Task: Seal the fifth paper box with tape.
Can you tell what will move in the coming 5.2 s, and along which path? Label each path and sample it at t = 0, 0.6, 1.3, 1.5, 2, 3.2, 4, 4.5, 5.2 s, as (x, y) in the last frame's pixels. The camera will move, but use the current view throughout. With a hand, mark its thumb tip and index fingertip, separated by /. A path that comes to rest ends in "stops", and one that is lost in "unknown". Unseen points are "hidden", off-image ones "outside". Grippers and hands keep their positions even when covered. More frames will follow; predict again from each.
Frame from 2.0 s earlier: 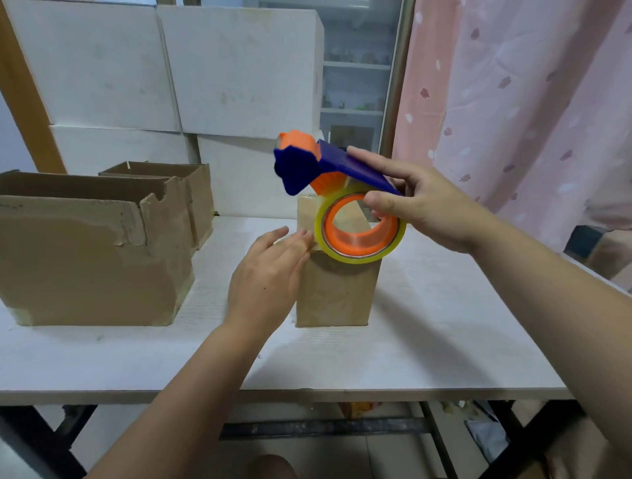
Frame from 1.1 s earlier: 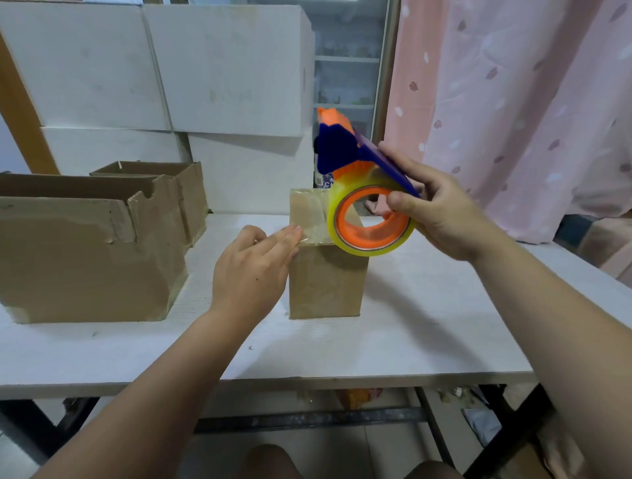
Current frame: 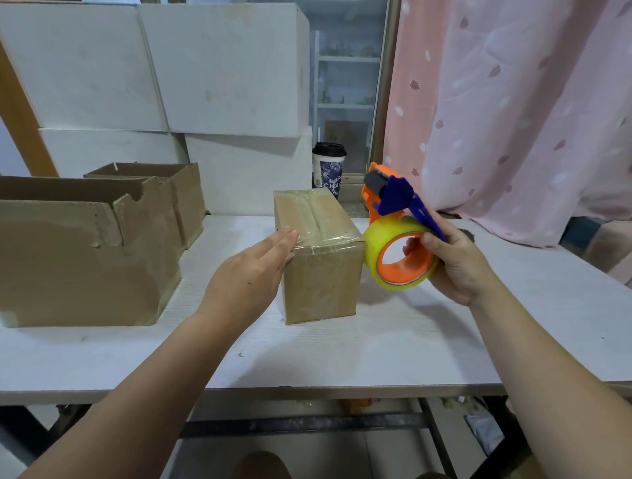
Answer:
small brown cardboard box: (318, 257) (301, 251) (292, 250) (291, 250) (292, 250) (294, 251) (290, 250) (294, 249) (296, 248)
blue and orange tape dispenser with yellow tape roll: (399, 229) (377, 234) (363, 237) (359, 238) (367, 260) (391, 283) (398, 266) (398, 254) (397, 309)
left hand: (283, 259)/(292, 236) (311, 266)/(299, 222) (314, 253)/(301, 235) (305, 267)/(301, 238) (304, 241)/(303, 235) (301, 245)/(302, 230) (344, 268)/(325, 245) (335, 275)/(326, 240) (336, 308)/(330, 268)
right hand: (415, 237)/(408, 204) (388, 246)/(388, 212) (354, 239)/(369, 188) (351, 238)/(361, 181) (359, 267)/(364, 208) (375, 287)/(368, 231) (363, 258)/(341, 218) (360, 248)/(344, 220) (372, 293)/(377, 301)

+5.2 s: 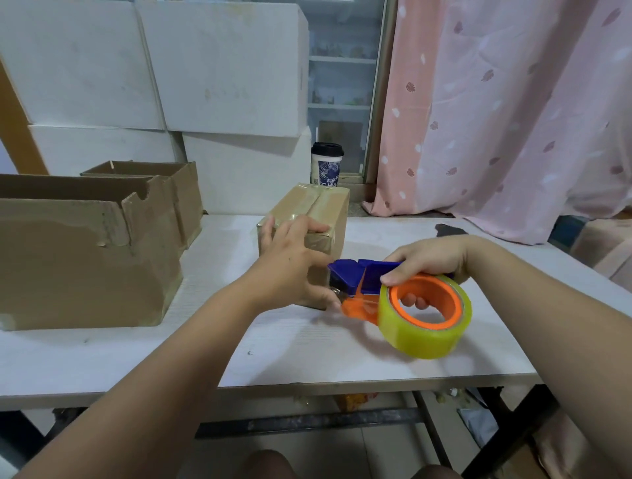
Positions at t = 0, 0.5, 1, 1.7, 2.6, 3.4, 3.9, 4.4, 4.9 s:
blue and orange tape dispenser with yellow tape roll: (405, 304) (418, 309) (419, 293) (409, 303) stops
left hand: (346, 305)/(336, 266) (347, 269)/(339, 272) (341, 273)/(349, 222) (310, 264)/(324, 252) (309, 240)/(321, 217) (237, 231)/(256, 208) (270, 240)/(278, 222) (260, 247)/(273, 222) (265, 251)/(274, 229)
right hand: (380, 290)/(384, 297) (415, 292)/(384, 308) (409, 271)/(401, 292) (391, 279)/(396, 289) (343, 268)/(339, 224) (345, 240)/(321, 221) (350, 247)/(327, 226) (328, 250)/(317, 225) (325, 248)/(319, 226)

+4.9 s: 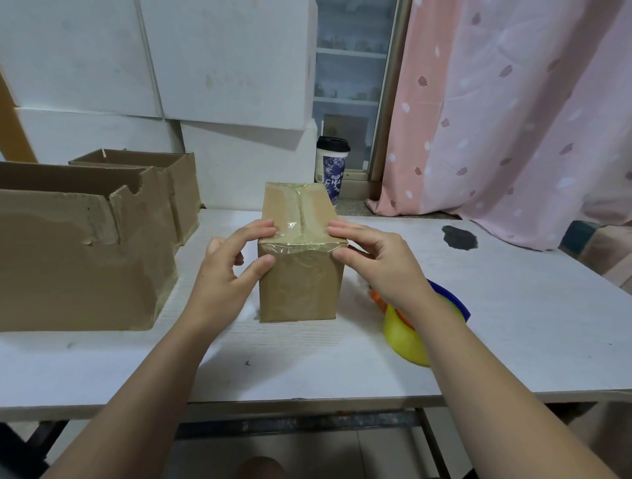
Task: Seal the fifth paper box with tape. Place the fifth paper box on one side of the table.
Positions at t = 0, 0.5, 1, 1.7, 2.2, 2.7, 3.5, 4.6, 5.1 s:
small brown cardboard box: (301, 253) (302, 252) (301, 253) (302, 252) (302, 253) (301, 255) (282, 185) (278, 260) (268, 283)
left hand: (268, 253)/(278, 230) (276, 242)/(282, 225) (281, 237)/(288, 224) (304, 242)/(307, 232) (275, 241)/(289, 221) (270, 241)/(290, 236) (239, 218)/(203, 175) (248, 297)/(239, 284) (126, 178)/(177, 166)
right hand: (333, 251)/(327, 227) (332, 237)/(324, 232) (328, 247)/(326, 227) (318, 241)/(326, 235) (326, 244)/(324, 235) (332, 244)/(325, 228) (290, 258)/(328, 221) (340, 262)/(393, 179) (348, 274)/(319, 260)

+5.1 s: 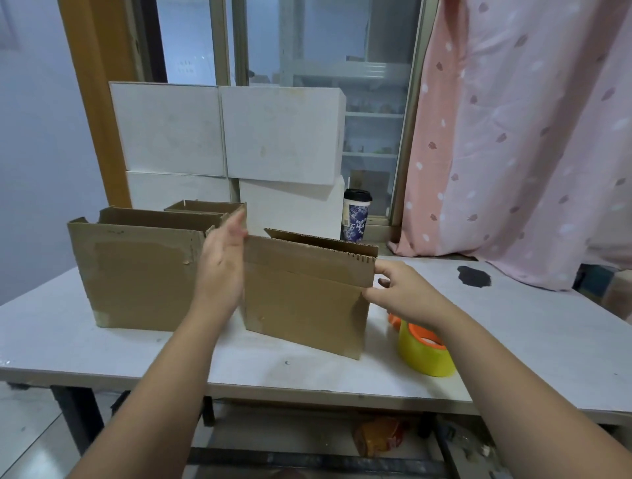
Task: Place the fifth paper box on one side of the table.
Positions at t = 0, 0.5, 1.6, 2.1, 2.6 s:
small brown cardboard box: (307, 293) (310, 293) (296, 246) (291, 227) (289, 225)
left hand: (231, 220)/(253, 213) (283, 260)/(280, 281) (301, 276)/(263, 252) (293, 253)/(268, 238) (287, 248)/(264, 238)
right hand: (366, 292)/(344, 281) (349, 305)/(333, 268) (316, 285)/(347, 263) (305, 268)/(309, 251) (307, 267)/(328, 245)

